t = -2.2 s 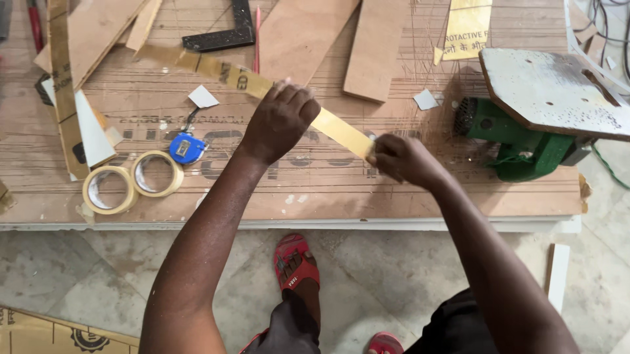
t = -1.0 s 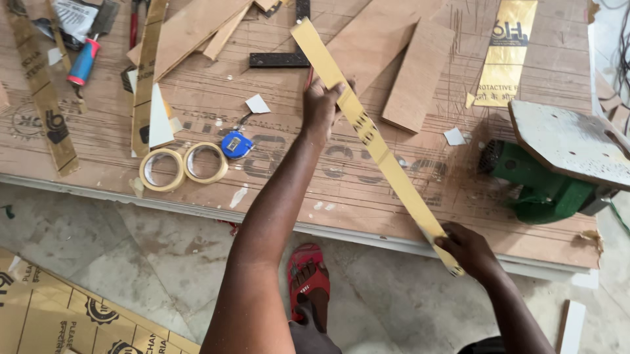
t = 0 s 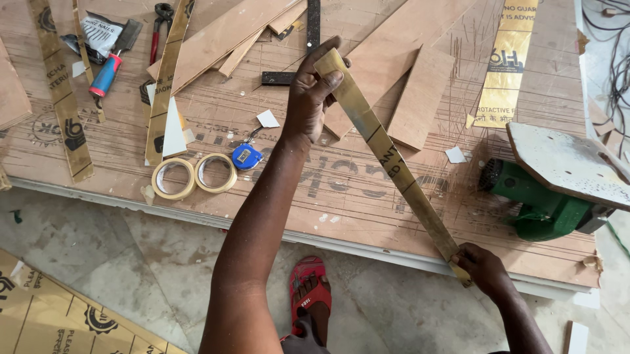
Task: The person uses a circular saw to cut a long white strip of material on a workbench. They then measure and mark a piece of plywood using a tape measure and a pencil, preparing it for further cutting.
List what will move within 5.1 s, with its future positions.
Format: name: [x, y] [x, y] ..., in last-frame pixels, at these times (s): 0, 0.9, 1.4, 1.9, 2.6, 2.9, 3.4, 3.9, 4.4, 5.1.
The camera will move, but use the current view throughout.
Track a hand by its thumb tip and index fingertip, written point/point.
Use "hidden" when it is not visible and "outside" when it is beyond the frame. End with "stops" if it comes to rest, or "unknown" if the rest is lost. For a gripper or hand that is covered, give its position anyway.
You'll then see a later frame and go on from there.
laminate strip, gold on one side and white on the other: [394, 165] [386, 169] [374, 128] [379, 134] [392, 127] [397, 111] [415, 30] [361, 2] stops
left hand: [341, 78]/[336, 45] [333, 77]/[334, 67] [379, 135]/[381, 135] [382, 184]/[378, 188] [387, 140]/[384, 137] [387, 164]/[386, 147] [385, 81]/[370, 39] [299, 109]/[298, 104] [309, 95]/[313, 89] [310, 113]/[315, 93]
right hand: [454, 257]/[455, 256] [449, 258]/[448, 259] [407, 231]/[406, 235] [384, 229]/[379, 228] [377, 224]/[377, 230] [378, 226]/[377, 228] [393, 85]/[393, 93] [391, 148]/[402, 123] [389, 154]/[406, 133] [391, 153]/[407, 134]

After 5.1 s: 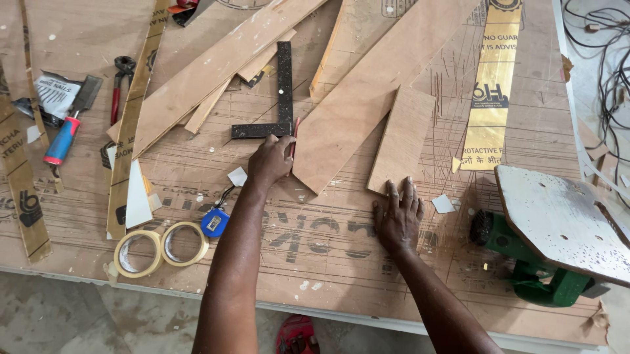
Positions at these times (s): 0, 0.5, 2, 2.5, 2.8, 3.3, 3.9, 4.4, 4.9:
short rectangular plywood piece: [402, 141] [402, 141] [402, 141] [402, 141] [402, 141] [399, 149] [374, 29] [368, 138] [370, 142]
red pencil: [294, 138] [290, 140] [301, 141] [293, 153] [296, 162] [295, 161] [294, 168] [296, 160] [295, 160]
left hand: [289, 161]/[293, 139] [282, 154]/[279, 144] [309, 178]/[301, 143] [313, 187]/[299, 156] [319, 199]/[305, 164] [322, 197]/[300, 162] [322, 198]/[300, 165] [313, 197]/[302, 167] [314, 194]/[302, 166]
right hand: [377, 203]/[393, 181] [377, 203]/[393, 181] [385, 200]/[388, 180] [390, 208]/[393, 187] [390, 212]/[392, 191] [366, 186]/[404, 175] [371, 53]/[391, 15] [348, 181]/[368, 162] [353, 199]/[390, 179]

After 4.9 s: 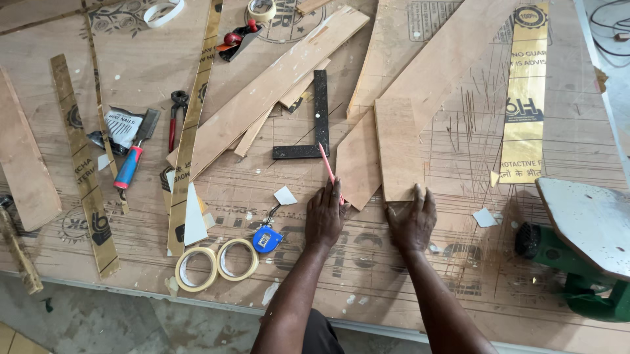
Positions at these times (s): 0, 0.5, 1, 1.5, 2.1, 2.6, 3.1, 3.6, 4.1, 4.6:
red pencil: [330, 171] [335, 171] [347, 169] hidden hidden [346, 171] [342, 170] [338, 174] stops
left hand: [349, 203]/[336, 177] [351, 205]/[340, 180] [350, 205]/[339, 179] [357, 151]/[346, 122] [396, 62]/[384, 23] [351, 211]/[342, 183] [345, 208]/[339, 185] stops

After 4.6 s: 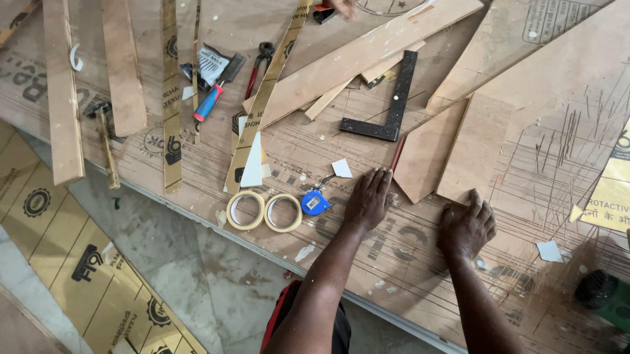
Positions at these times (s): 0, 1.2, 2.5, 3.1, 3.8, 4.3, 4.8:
laminate strip, gold on one side and white on the other: [467, 53] [467, 53] [453, 58] [479, 52] [466, 44] [463, 29] [464, 68]
left hand: [394, 192]/[388, 168] [382, 148]/[370, 137] [400, 114]/[398, 112] [452, 104]/[451, 99] [453, 93]/[452, 86] [450, 87]/[451, 88] [442, 146]/[438, 138]

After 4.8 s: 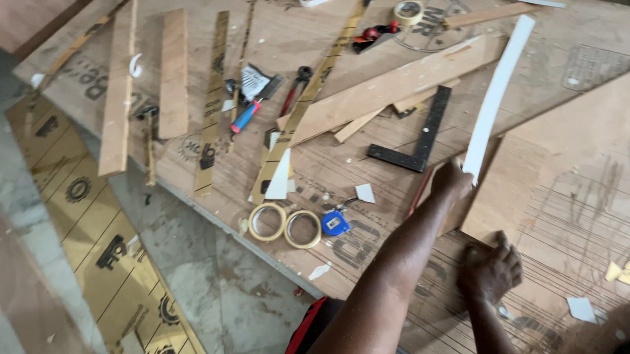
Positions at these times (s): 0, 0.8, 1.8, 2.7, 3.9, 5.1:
laminate strip, gold on one side and white on the other: [494, 100] [460, 126] [458, 133] [456, 131] [456, 138] [525, 226]
short rectangular plywood piece: [503, 191] [503, 191] [479, 223] [419, 243] [405, 254] [405, 254]
left hand: [466, 177]/[463, 167] [413, 201]/[402, 198] [413, 208]/[401, 204] [406, 205]/[397, 200] [401, 207]/[393, 205] [463, 257]/[465, 256]
right hand: [470, 247]/[502, 233] [513, 204]/[521, 199] [441, 256]/[486, 245] [392, 307]/[420, 263] [401, 302]/[427, 265] outside/[465, 333]

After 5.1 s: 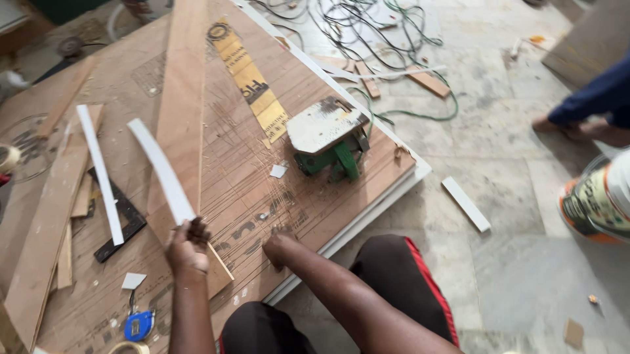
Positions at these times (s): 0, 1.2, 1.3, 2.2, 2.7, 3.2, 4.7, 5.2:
laminate strip, gold on one side and white on the other: [165, 177] [183, 183] [184, 183] [190, 170] hidden hidden [151, 212] [134, 229]
left hand: [184, 221]/[188, 218] [211, 214]/[215, 214] [210, 217]/[213, 215] [238, 201]/[233, 201] [221, 191]/[219, 196] [210, 197]/[209, 199] outside outside
right hand: [274, 275]/[257, 241] [276, 234]/[279, 218] [276, 229]/[278, 212] [216, 195]/[207, 192] [198, 249]/[198, 239] [204, 249]/[204, 236] [197, 254]/[208, 257] [186, 279]/[199, 283]

